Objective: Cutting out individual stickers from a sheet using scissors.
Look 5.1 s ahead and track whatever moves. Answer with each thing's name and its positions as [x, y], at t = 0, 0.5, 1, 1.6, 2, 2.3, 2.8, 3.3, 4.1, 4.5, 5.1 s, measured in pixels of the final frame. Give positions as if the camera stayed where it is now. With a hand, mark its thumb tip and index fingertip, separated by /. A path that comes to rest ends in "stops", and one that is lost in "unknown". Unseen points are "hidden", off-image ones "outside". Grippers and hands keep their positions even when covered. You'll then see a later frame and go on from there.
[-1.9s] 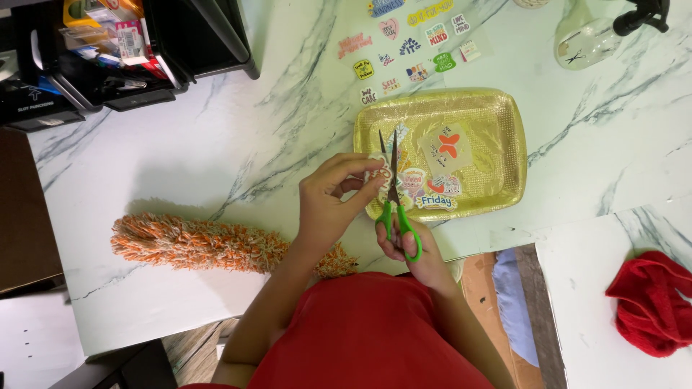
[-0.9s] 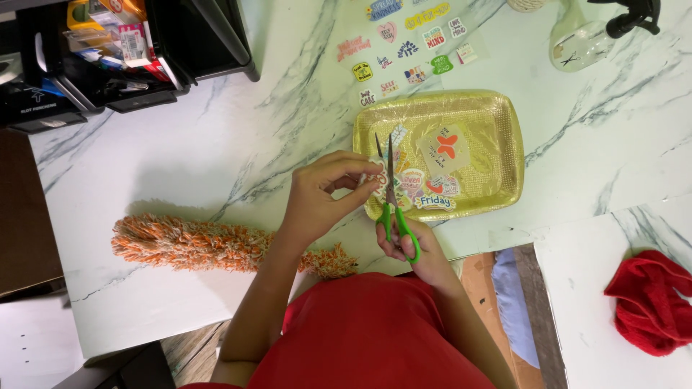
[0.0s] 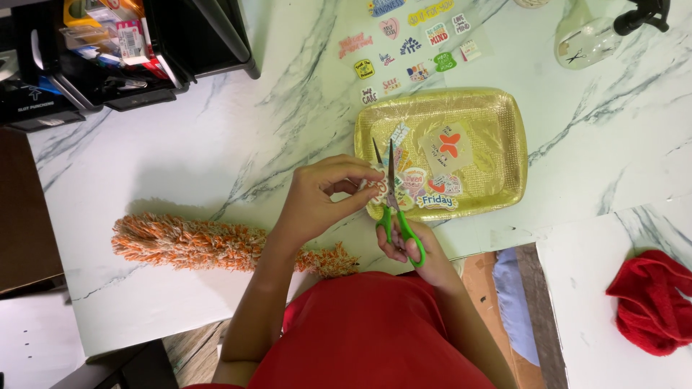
small white sticker with red lettering: [379, 187] [382, 187] [383, 189] [373, 188] [364, 180] [361, 177] [356, 170] [362, 174] [370, 183] [371, 185] [356, 170]
left hand: [373, 191]/[379, 174] [376, 191]/[381, 173] [377, 196]/[384, 179] [366, 190]/[373, 178] [364, 179]/[364, 167] [361, 176]/[360, 162] [361, 168]/[359, 154] [368, 173]/[365, 160] [376, 181]/[372, 171] [376, 183]/[371, 173] [359, 169]/[357, 154]
right hand: [414, 242]/[389, 243] [413, 241]/[388, 246] [414, 240]/[387, 243] [414, 240]/[385, 243] [412, 241]/[386, 245] [410, 242]/[387, 247] [405, 242]/[388, 249] [411, 243]/[387, 249] [419, 246]/[388, 251] [414, 245]/[381, 254] [377, 232]/[373, 226]

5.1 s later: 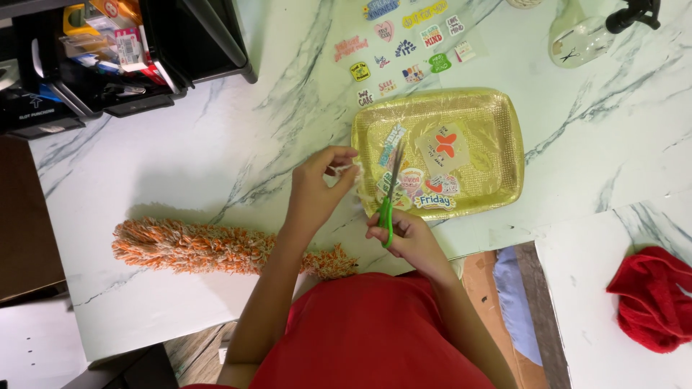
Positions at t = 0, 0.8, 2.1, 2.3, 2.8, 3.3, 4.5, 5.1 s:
green-handled scissors: [389, 199] [413, 188] [446, 191] [451, 192] [439, 178] [449, 165] [360, 195] [368, 182]
small white sticker with red lettering: [351, 170] [400, 157] stops
orange butterfly sticker on clear backing: [443, 147] [443, 147] [443, 147] [445, 144] [411, 148] [395, 151] [333, 129] [345, 133]
left hand: [355, 168]/[353, 153] [390, 167]/[384, 155] [431, 158]/[456, 149] [438, 152]/[449, 147] [402, 153]/[406, 146] [384, 169]/[385, 155] [336, 153]/[325, 135] [351, 159]/[343, 137]
right hand: [375, 231]/[371, 226] [413, 209]/[398, 218] [438, 209]/[427, 214] [442, 208]/[430, 213] [436, 197]/[417, 201] [422, 187]/[415, 188] [360, 232]/[339, 214] [372, 218]/[358, 221]

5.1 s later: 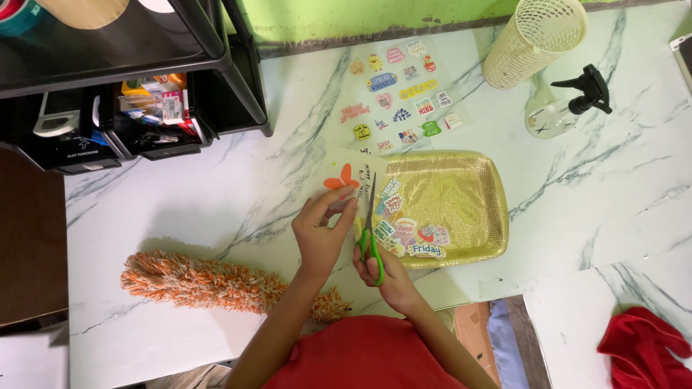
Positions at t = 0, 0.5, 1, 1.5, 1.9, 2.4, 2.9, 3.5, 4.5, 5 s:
green-handled scissors: [368, 225] [374, 223] [378, 224] [380, 227] [382, 227] [386, 226] [388, 226] [388, 228] [381, 235] [387, 233]
orange butterfly sticker on clear backing: [348, 182] [355, 184] [356, 188] [359, 191] [355, 193] [362, 201] [363, 205] [358, 190] [366, 184] [367, 189]
left hand: [353, 203]/[348, 184] [362, 206]/[356, 188] [365, 213]/[358, 195] [367, 217]/[361, 197] [362, 221]/[358, 200] [367, 228]/[364, 205] [366, 232]/[365, 210] [361, 214]/[357, 198] [360, 202]/[360, 181] [368, 212]/[364, 190]
right hand: [371, 257]/[357, 261] [378, 260]/[356, 261] [378, 256]/[358, 257] [385, 259]/[365, 262] [388, 259]/[367, 263] [394, 256]/[368, 260] [394, 254]/[372, 262] [397, 258]/[377, 266] [393, 270]/[377, 276] [403, 271]/[375, 277]

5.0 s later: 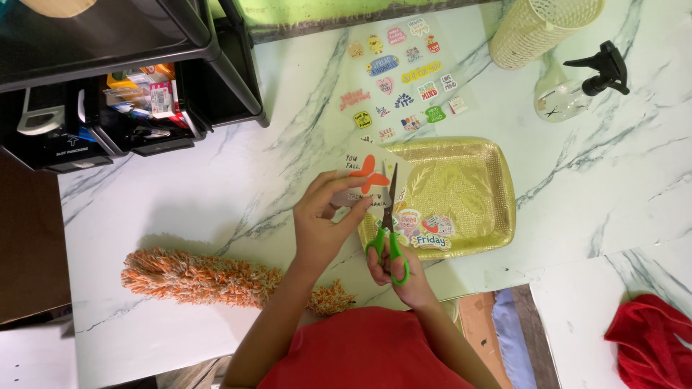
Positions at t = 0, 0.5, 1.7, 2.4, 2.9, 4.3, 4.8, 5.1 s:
orange butterfly sticker on clear backing: [367, 177] [371, 184] [373, 194] [367, 195] [361, 192] [349, 183] [355, 188] [355, 190]
left hand: [368, 201]/[363, 178] [375, 210]/[368, 188] [374, 221]/[370, 199] [362, 221]/[364, 199] [351, 217]/[357, 193] [342, 191]/[341, 174] [349, 197]/[349, 180] [349, 197]/[351, 180]
right hand: [404, 261]/[376, 267] [408, 258]/[372, 259] [410, 251]/[377, 254] [405, 247]/[379, 254] [405, 248]/[383, 256] [393, 251]/[380, 262] [398, 255]/[380, 263] [397, 257]/[378, 264]

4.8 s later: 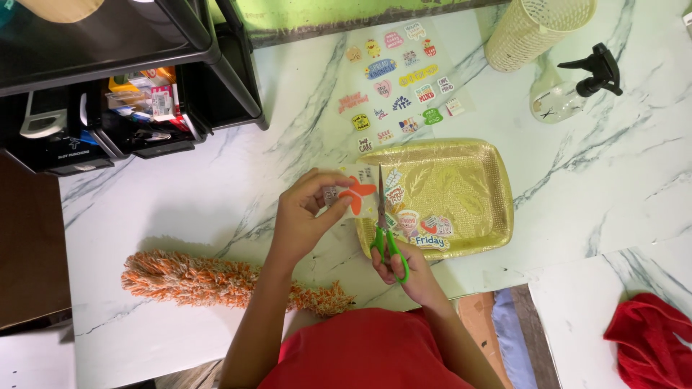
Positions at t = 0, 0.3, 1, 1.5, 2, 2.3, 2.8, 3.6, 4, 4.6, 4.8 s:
orange butterfly sticker on clear backing: [355, 191] [355, 192] [358, 203] [357, 209] [360, 212] [359, 213] [358, 213] [359, 216] [347, 210] [341, 200] [343, 202]
left hand: [349, 200]/[349, 183] [349, 200]/[351, 183] [350, 210]/[354, 194] [343, 214]/[354, 196] [349, 219]/[361, 203] [347, 221]/[359, 203] [346, 221]/[359, 204] [343, 222]/[359, 209] [349, 217]/[350, 204] [344, 202]/[338, 185] [346, 203]/[344, 186]
right hand: [398, 257]/[380, 265] [396, 259]/[378, 267] [399, 260]/[377, 265] [401, 260]/[381, 268] [401, 261]/[372, 267] [403, 260]/[376, 266] [407, 260]/[379, 269] [411, 262]/[382, 271] [408, 267]/[383, 276] [397, 266]/[386, 278] [400, 268]/[383, 278]

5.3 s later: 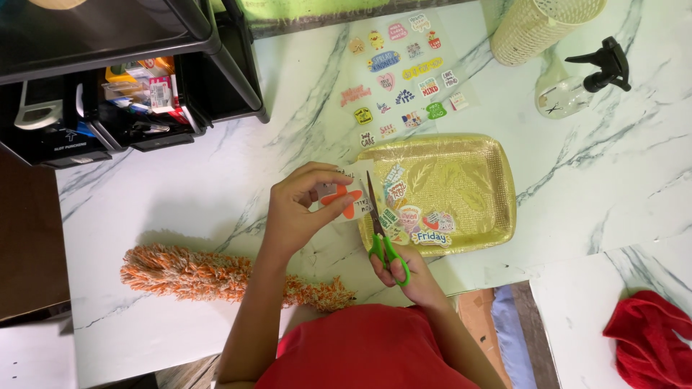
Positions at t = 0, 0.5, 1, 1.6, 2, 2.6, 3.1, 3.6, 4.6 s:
green-handled scissors: [378, 229] [387, 225] [389, 222] [394, 216] [394, 215] [392, 218] [389, 219] stops
orange butterfly sticker on clear backing: [345, 198] [360, 204] [368, 206] [375, 208] [372, 208] [364, 208] [352, 204] [346, 198] [351, 205]
left hand: [347, 200]/[346, 181] [363, 207]/[358, 187] [369, 209]/[363, 188] [376, 213]/[369, 195] [373, 214]/[367, 193] [362, 215]/[363, 193] [352, 210]/[359, 188] [346, 205]/[357, 181] [348, 214]/[359, 190]
right hand: [398, 261]/[384, 271] [414, 262]/[381, 269] [407, 257]/[377, 264] [412, 255]/[378, 257] [419, 251]/[381, 258] [416, 252]/[383, 261] [411, 254]/[385, 262] [410, 255]/[386, 262] [408, 254]/[378, 264]

